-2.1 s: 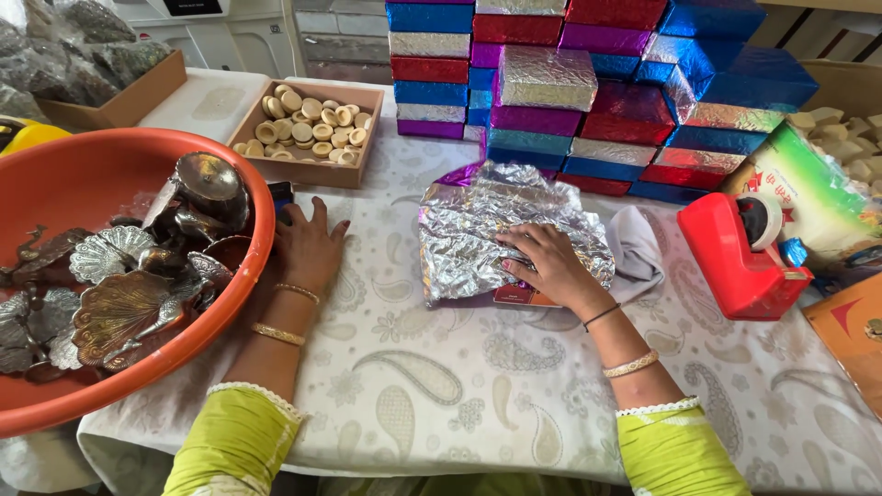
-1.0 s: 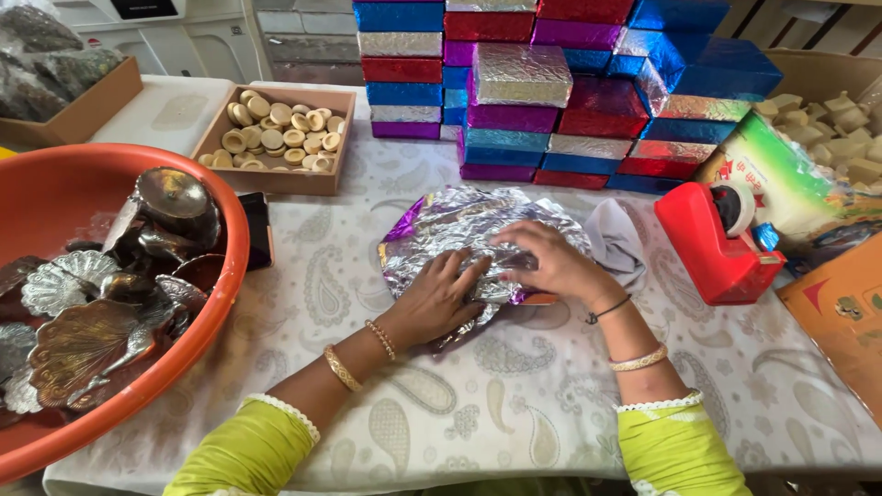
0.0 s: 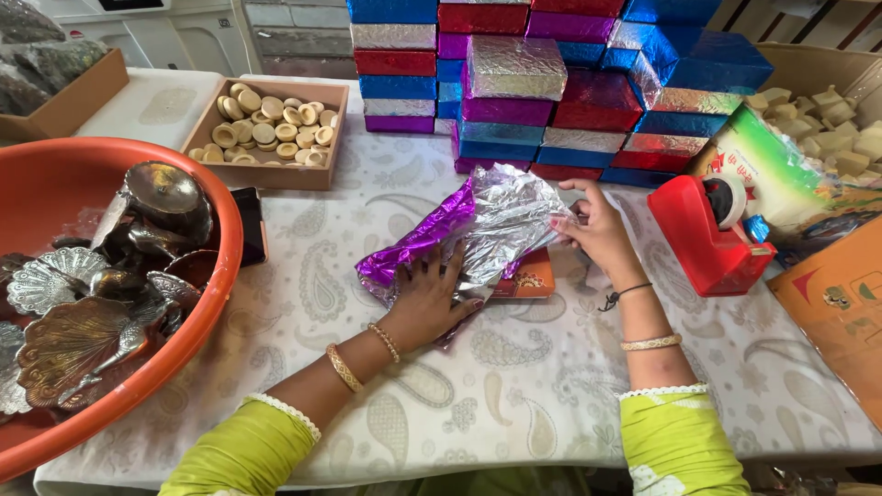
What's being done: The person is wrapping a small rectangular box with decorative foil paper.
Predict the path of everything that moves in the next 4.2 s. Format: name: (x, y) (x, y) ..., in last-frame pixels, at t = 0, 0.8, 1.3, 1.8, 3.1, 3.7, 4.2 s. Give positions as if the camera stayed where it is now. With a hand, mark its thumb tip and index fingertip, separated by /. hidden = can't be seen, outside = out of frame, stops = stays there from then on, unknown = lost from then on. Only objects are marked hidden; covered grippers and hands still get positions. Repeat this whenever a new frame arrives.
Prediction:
purple and silver foil sheet: (473, 244) (470, 260) (453, 261) (448, 261) (460, 261) (463, 274) (480, 286)
left hand: (479, 304)/(459, 243) (474, 305)/(467, 262) (467, 298)/(440, 246) (463, 297)/(433, 259) (471, 304)/(447, 251) (475, 265)/(474, 227) (489, 220)/(486, 209)
right hand: (549, 225)/(559, 191) (562, 199)/(568, 187) (477, 298)/(480, 274) (512, 267)/(514, 255) (508, 234)/(523, 227) (494, 254)/(503, 224) (503, 252)/(518, 222)

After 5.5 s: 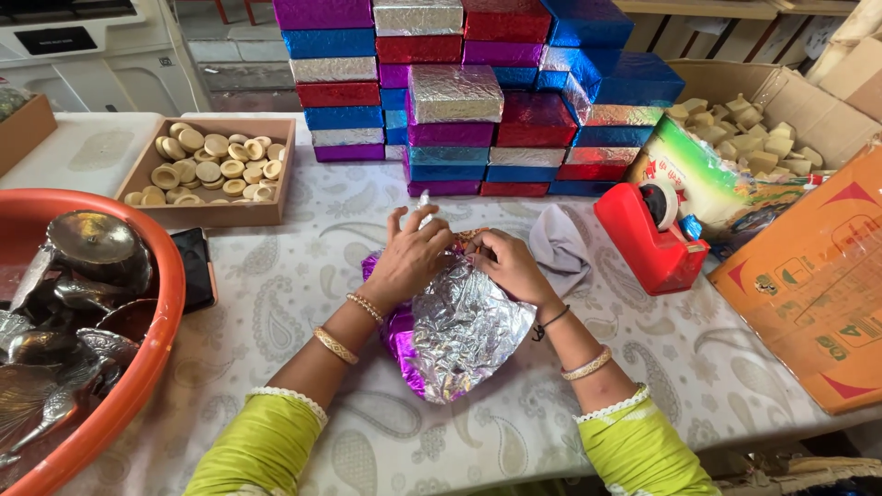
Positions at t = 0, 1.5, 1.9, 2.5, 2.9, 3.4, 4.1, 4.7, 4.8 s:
purple and silver foil sheet: (452, 320) (456, 326) (456, 330) (461, 330) (469, 333) (466, 336) (485, 321) (480, 330) (477, 330)
left hand: (448, 258)/(449, 240) (447, 258)/(446, 243) (452, 262)/(450, 247) (461, 265)/(457, 247) (459, 264)/(455, 245) (464, 263)/(457, 246) (466, 254)/(459, 241) (448, 235)/(440, 229) (446, 234)/(438, 229)
right hand: (468, 259)/(473, 251) (473, 245)/(471, 243) (464, 257)/(463, 246) (470, 254)/(477, 244) (475, 243)/(473, 236) (471, 255)/(476, 247) (486, 233)/(474, 238) (493, 243)/(482, 241) (494, 248)/(484, 244)

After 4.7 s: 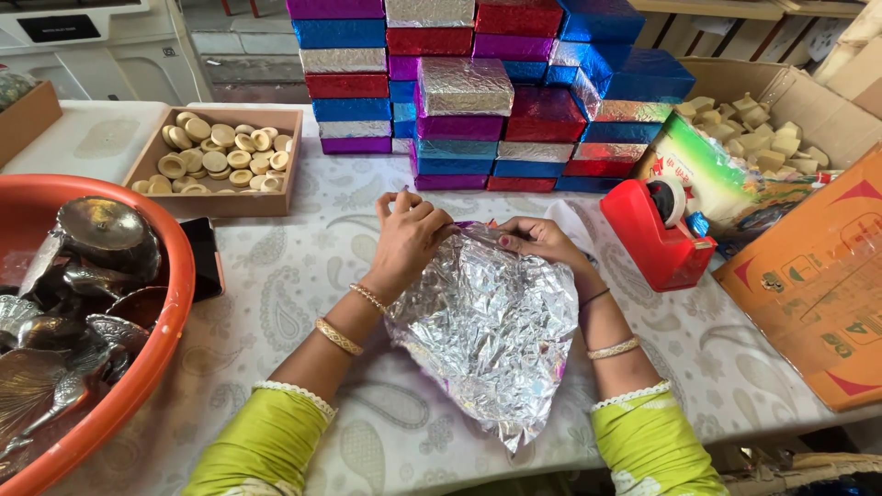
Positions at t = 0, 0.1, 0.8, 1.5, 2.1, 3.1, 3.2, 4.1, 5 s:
purple and silver foil sheet: (485, 325) (483, 325) (480, 308) (501, 305) (490, 296) (488, 278) (485, 278) (500, 242) (507, 289)
left hand: (456, 230)/(448, 223) (453, 229)/(445, 224) (407, 210)/(403, 199) (470, 262)/(452, 227) (422, 246)/(423, 234) (413, 246)/(415, 247) (409, 235)/(409, 233) (411, 177)/(409, 175) (498, 289)/(500, 265)
right hand: (500, 239)/(489, 237) (502, 243)/(491, 240) (528, 253)/(515, 245) (507, 220)/(510, 213) (534, 206)/(548, 215) (560, 209)/(557, 208) (559, 211)/(555, 206) (544, 214)/(555, 209) (520, 230)/(522, 215)

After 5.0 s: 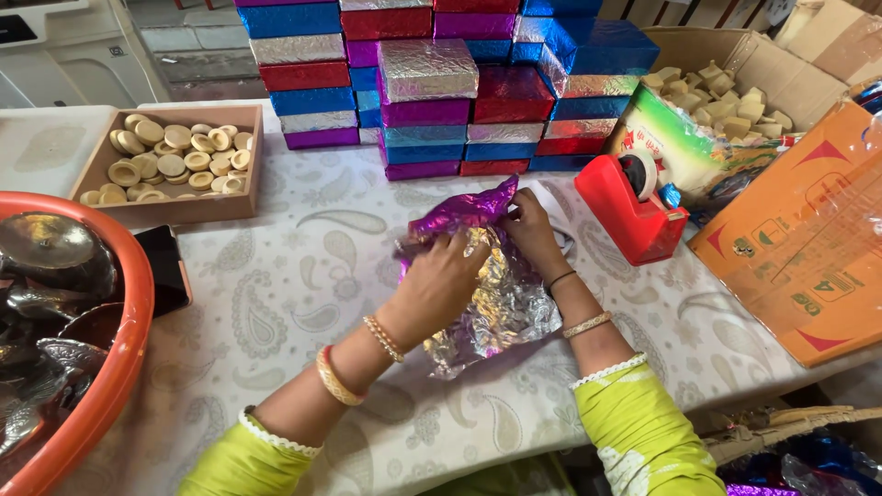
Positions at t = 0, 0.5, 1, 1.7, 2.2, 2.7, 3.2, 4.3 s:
purple and silver foil sheet: (485, 276) (461, 262) (455, 260) (456, 261) (456, 262) (454, 262) (459, 262) (450, 263)
left hand: (474, 276)/(475, 251) (460, 263)/(447, 256) (461, 274)/(475, 238) (483, 289)/(480, 241) (484, 289)/(479, 241) (483, 289)/(479, 241) (483, 289)/(477, 242) (475, 289)/(458, 230)
right hand: (496, 216)/(496, 199) (500, 210)/(491, 195) (510, 202)/(503, 189) (509, 219)/(508, 192) (514, 216)/(513, 208) (509, 226)/(509, 219) (529, 202)/(527, 203) (447, 239)/(442, 221)

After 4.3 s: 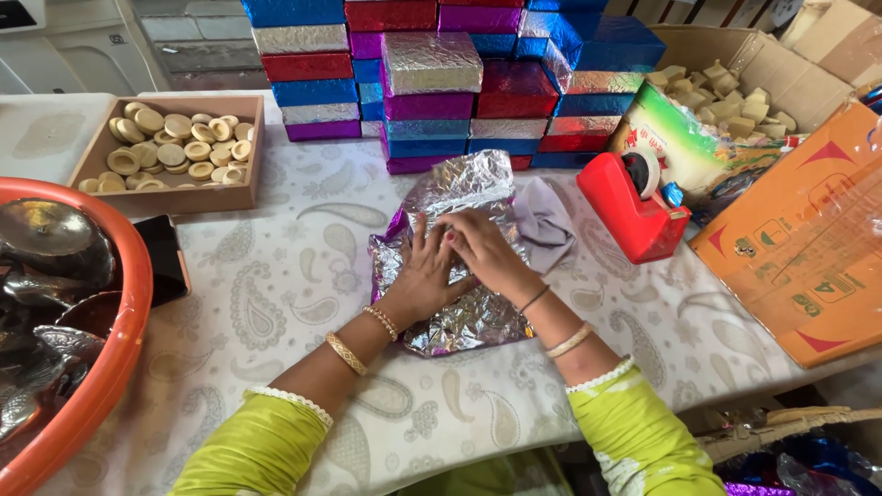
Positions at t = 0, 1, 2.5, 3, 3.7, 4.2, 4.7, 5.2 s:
purple and silver foil sheet: (452, 259) (441, 271) (431, 267) (442, 263) (445, 257) (446, 253) (446, 251) (448, 262)
left hand: (477, 285)/(461, 226) (382, 363)/(363, 299) (385, 224)/(357, 199) (466, 264)/(446, 212) (466, 266)/(436, 209) (466, 266)/(434, 211) (463, 266)/(436, 212) (467, 284)/(447, 238)
right hand: (451, 234)/(446, 216) (429, 261)/(431, 222) (429, 266)/(427, 224) (454, 263)/(446, 224) (498, 233)/(496, 227) (511, 216)/(503, 209) (486, 229)/(489, 203) (574, 179)/(612, 151)

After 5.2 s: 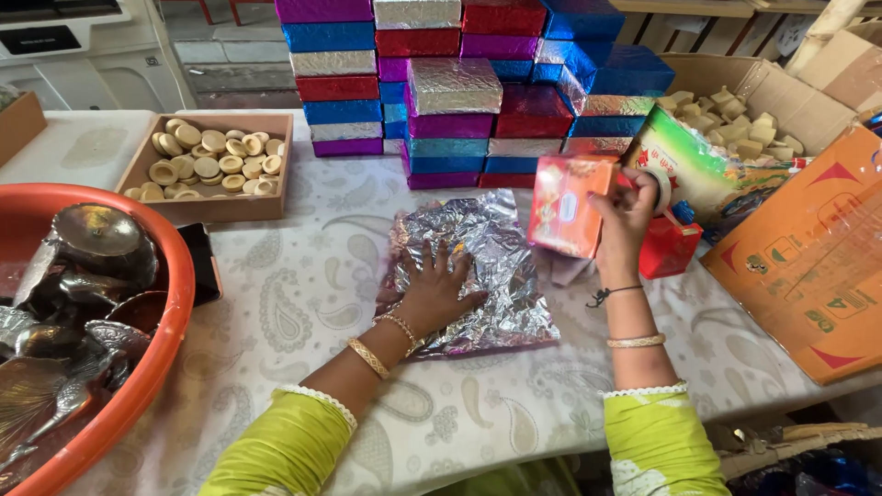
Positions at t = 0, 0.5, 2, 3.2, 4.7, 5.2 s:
purple and silver foil sheet: (466, 276) (460, 285) (464, 283) (469, 300) (471, 308) (469, 310)
small orange and white box: (572, 207) (455, 249) (459, 269) (467, 274) (468, 296) (462, 293)
left hand: (485, 296)/(465, 252) (479, 299)/(466, 283) (455, 314)/(437, 311) (428, 242)/(439, 232) (441, 317)/(444, 286) (406, 288)/(405, 244)
right hand: (587, 197)/(622, 172) (459, 270)/(450, 244) (467, 314)/(461, 261) (469, 259)/(485, 217) (484, 277)/(480, 265) (477, 313)/(464, 285)

